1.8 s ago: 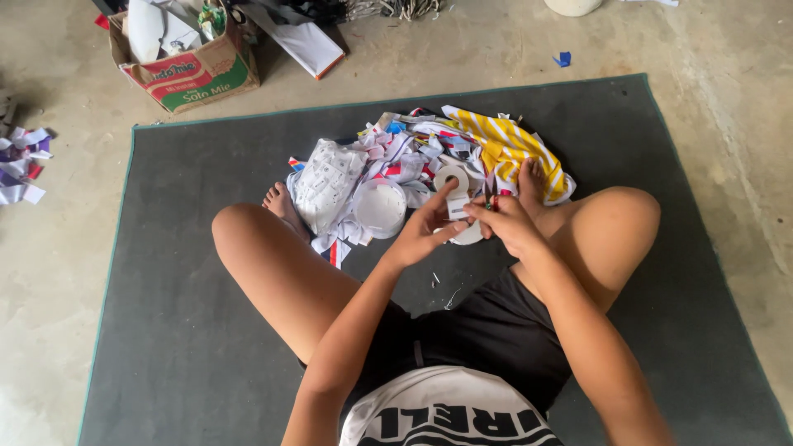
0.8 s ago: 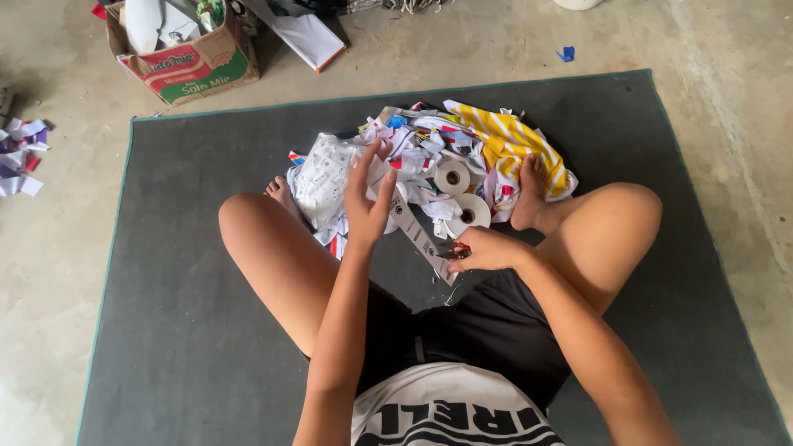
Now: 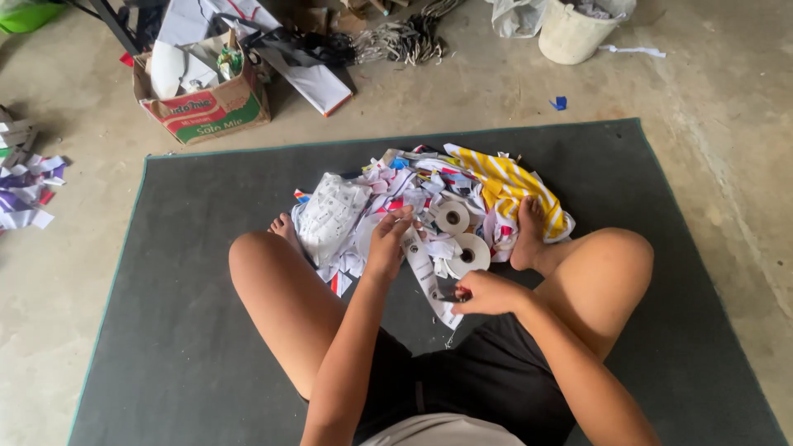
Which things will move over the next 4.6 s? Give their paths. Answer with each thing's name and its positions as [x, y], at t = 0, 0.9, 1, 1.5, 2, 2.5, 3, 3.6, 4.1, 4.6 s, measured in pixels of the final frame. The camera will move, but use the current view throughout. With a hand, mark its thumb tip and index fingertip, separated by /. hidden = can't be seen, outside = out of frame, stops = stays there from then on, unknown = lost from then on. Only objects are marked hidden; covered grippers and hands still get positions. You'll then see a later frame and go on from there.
red-handled thread snips: [456, 296] [531, 284] [533, 288] [458, 307] [457, 284] [474, 256] hidden hidden [443, 295] hidden
white printed label strip: [425, 273] [475, 312] [476, 315] [426, 296] [432, 260] [447, 265] [467, 266] [460, 269] [448, 261] [428, 285]
left hand: [411, 217]/[412, 208] [391, 280]/[384, 279] [393, 278]/[387, 279] [410, 228]/[412, 245] [403, 227]/[413, 227] [450, 261]/[467, 261] [449, 283]/[459, 274] [452, 241]/[454, 254] [447, 236]/[449, 238] [407, 238]/[411, 244]
right hand: [450, 310]/[474, 305] [525, 195]/[527, 200] [532, 200]/[532, 201] [457, 322]/[469, 324] [462, 290]/[474, 290] [452, 220]/[461, 232] [516, 213]/[515, 202] [461, 273]/[466, 255] [440, 310]/[445, 296] [467, 225]/[468, 233]

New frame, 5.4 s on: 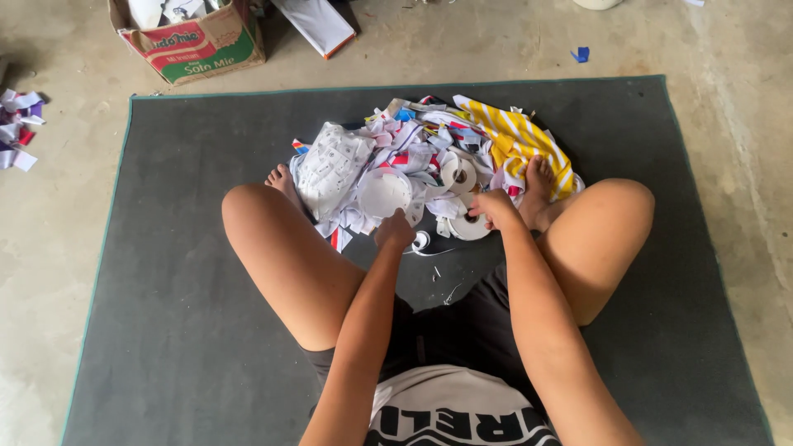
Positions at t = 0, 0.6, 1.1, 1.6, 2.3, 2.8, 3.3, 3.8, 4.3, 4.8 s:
red-handled thread snips: hidden [475, 217] [467, 182] [435, 206] [472, 208] [527, 172] [473, 177] [459, 212] [505, 173] [642, 158]
white printed label strip: [424, 243] [447, 248] [458, 252] [441, 247] [453, 223] [456, 193] [444, 214] [416, 191] [468, 196] [527, 182]
left hand: [411, 232]/[404, 219] [472, 225]/[480, 241] [446, 206]/[444, 220] [435, 177]/[439, 179] [464, 198]/[461, 195] [413, 223]/[411, 218] [443, 188]/[443, 181] [391, 162]/[389, 163] [470, 222]/[475, 205] [450, 235]/[449, 239]
right hand: [472, 200]/[473, 207] [457, 192]/[465, 206] [486, 182]/[483, 187] [439, 208]/[440, 198] [456, 182]/[464, 187] [500, 162]/[503, 174] [446, 183]/[458, 191] [435, 238]/[448, 229] [469, 170]/[477, 172] [619, 130]/[617, 131]

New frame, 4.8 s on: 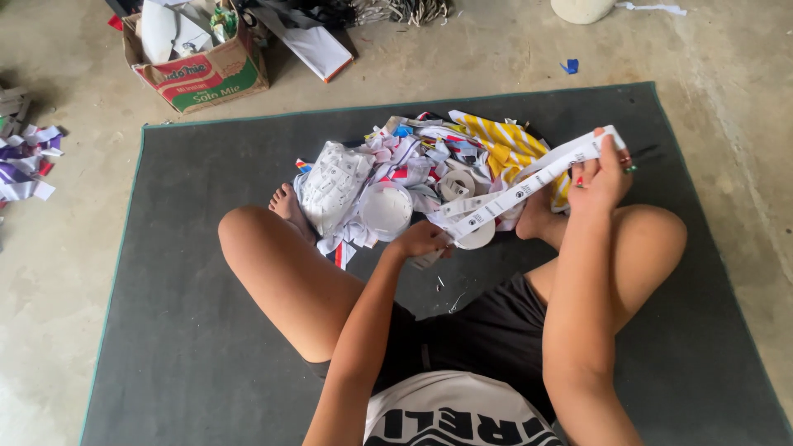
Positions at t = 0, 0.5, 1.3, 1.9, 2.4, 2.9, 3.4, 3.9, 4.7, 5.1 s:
red-handled thread snips: [629, 161] [597, 168] [465, 207] [479, 203] [470, 204] [487, 198] [458, 204] [497, 199] [489, 196] [492, 183]
white printed label strip: [520, 190] [509, 205] [436, 229] [449, 223] [445, 224] [455, 220] [437, 220] [428, 192] [437, 222] [431, 202]
left hand: [449, 244]/[448, 249] [442, 257]/[449, 259] [445, 255]/[459, 248] [449, 250]/[443, 239] [434, 206]/[431, 218] [431, 199]/[441, 216] [427, 196]/[433, 203] [422, 182]/[425, 173] [430, 193]/[410, 184] [429, 180]/[436, 166]
right hand: [605, 135]/[603, 137] [571, 152]/[577, 161] [450, 217]/[439, 212] [456, 206]/[453, 206] [453, 206]/[440, 203] [467, 202]/[451, 199] [445, 219]/[435, 216] [486, 204]/[484, 201] [492, 203]/[495, 208] [497, 179]/[499, 201]

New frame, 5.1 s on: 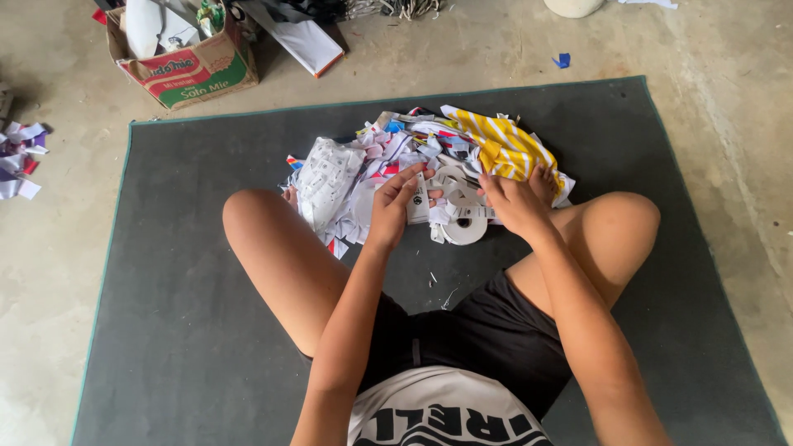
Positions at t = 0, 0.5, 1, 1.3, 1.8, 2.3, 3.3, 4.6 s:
red-handled thread snips: [480, 181] [465, 184] [471, 185] [469, 192] [466, 193] [466, 191] hidden hidden
white printed label strip: [418, 201] [414, 206] [429, 205] [433, 208] [441, 210] [446, 215] stops
left hand: [415, 179]/[423, 164] [419, 193]/[422, 183] [432, 204]/[432, 172] [439, 206]/[436, 165] [444, 213]/[438, 171] [448, 223]/[446, 179] stops

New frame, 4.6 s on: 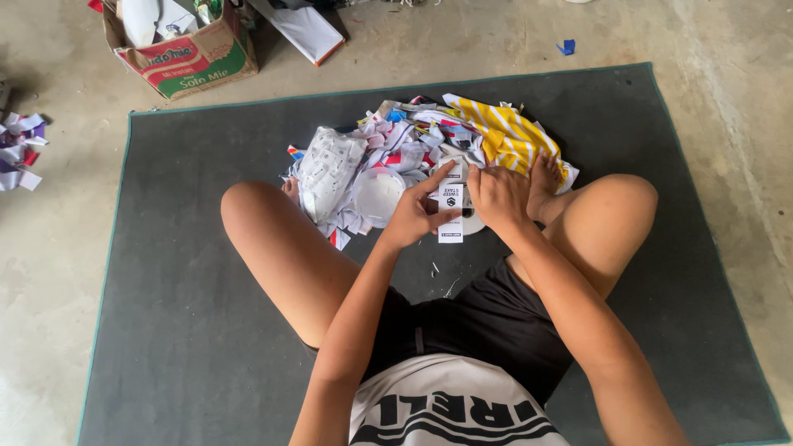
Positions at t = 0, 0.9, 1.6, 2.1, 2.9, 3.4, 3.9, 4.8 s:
red-handled thread snips: hidden hidden hidden [481, 173] [505, 146] [502, 152] [484, 162] [471, 191]
white printed label strip: [451, 206] [453, 208] [452, 207] [446, 202] [475, 157] [474, 163] [459, 178] [432, 185]
left hand: [456, 215]/[451, 164] [456, 218]/[451, 167] [455, 218]/[450, 167] [452, 211]/[444, 155] [399, 199]/[390, 190] [384, 173]/[375, 180] [452, 195]/[447, 153] [434, 192]/[425, 150]
right hand: [475, 163]/[483, 191] [470, 163]/[479, 192] [467, 167]/[476, 192] [487, 149]/[480, 188] [482, 153]/[489, 166] [481, 161]/[486, 167] [464, 173]/[470, 179] [465, 160]/[463, 193]

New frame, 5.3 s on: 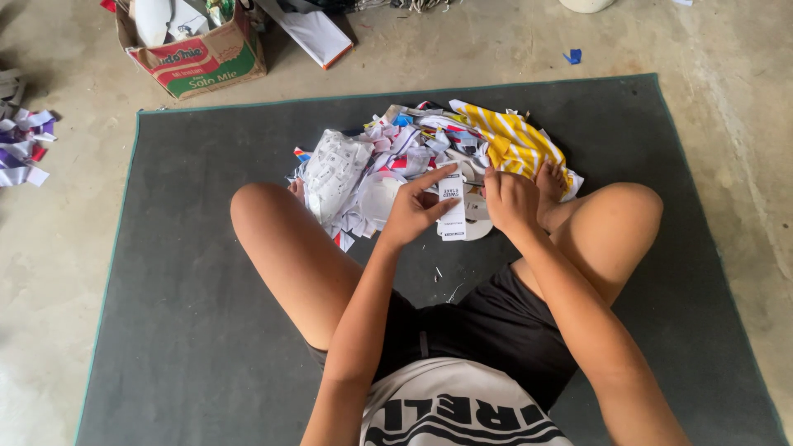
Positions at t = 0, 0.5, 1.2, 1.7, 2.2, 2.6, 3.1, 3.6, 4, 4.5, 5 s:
right hand: [486, 165]/[494, 194] [483, 170]/[491, 198] [481, 171]/[488, 200] [481, 170]/[488, 199] [481, 172]/[488, 200] [481, 172]/[488, 199] [480, 172]/[487, 198] [479, 172]/[487, 197] [476, 174]/[484, 198] [475, 175]/[482, 197] [499, 149]/[480, 164]

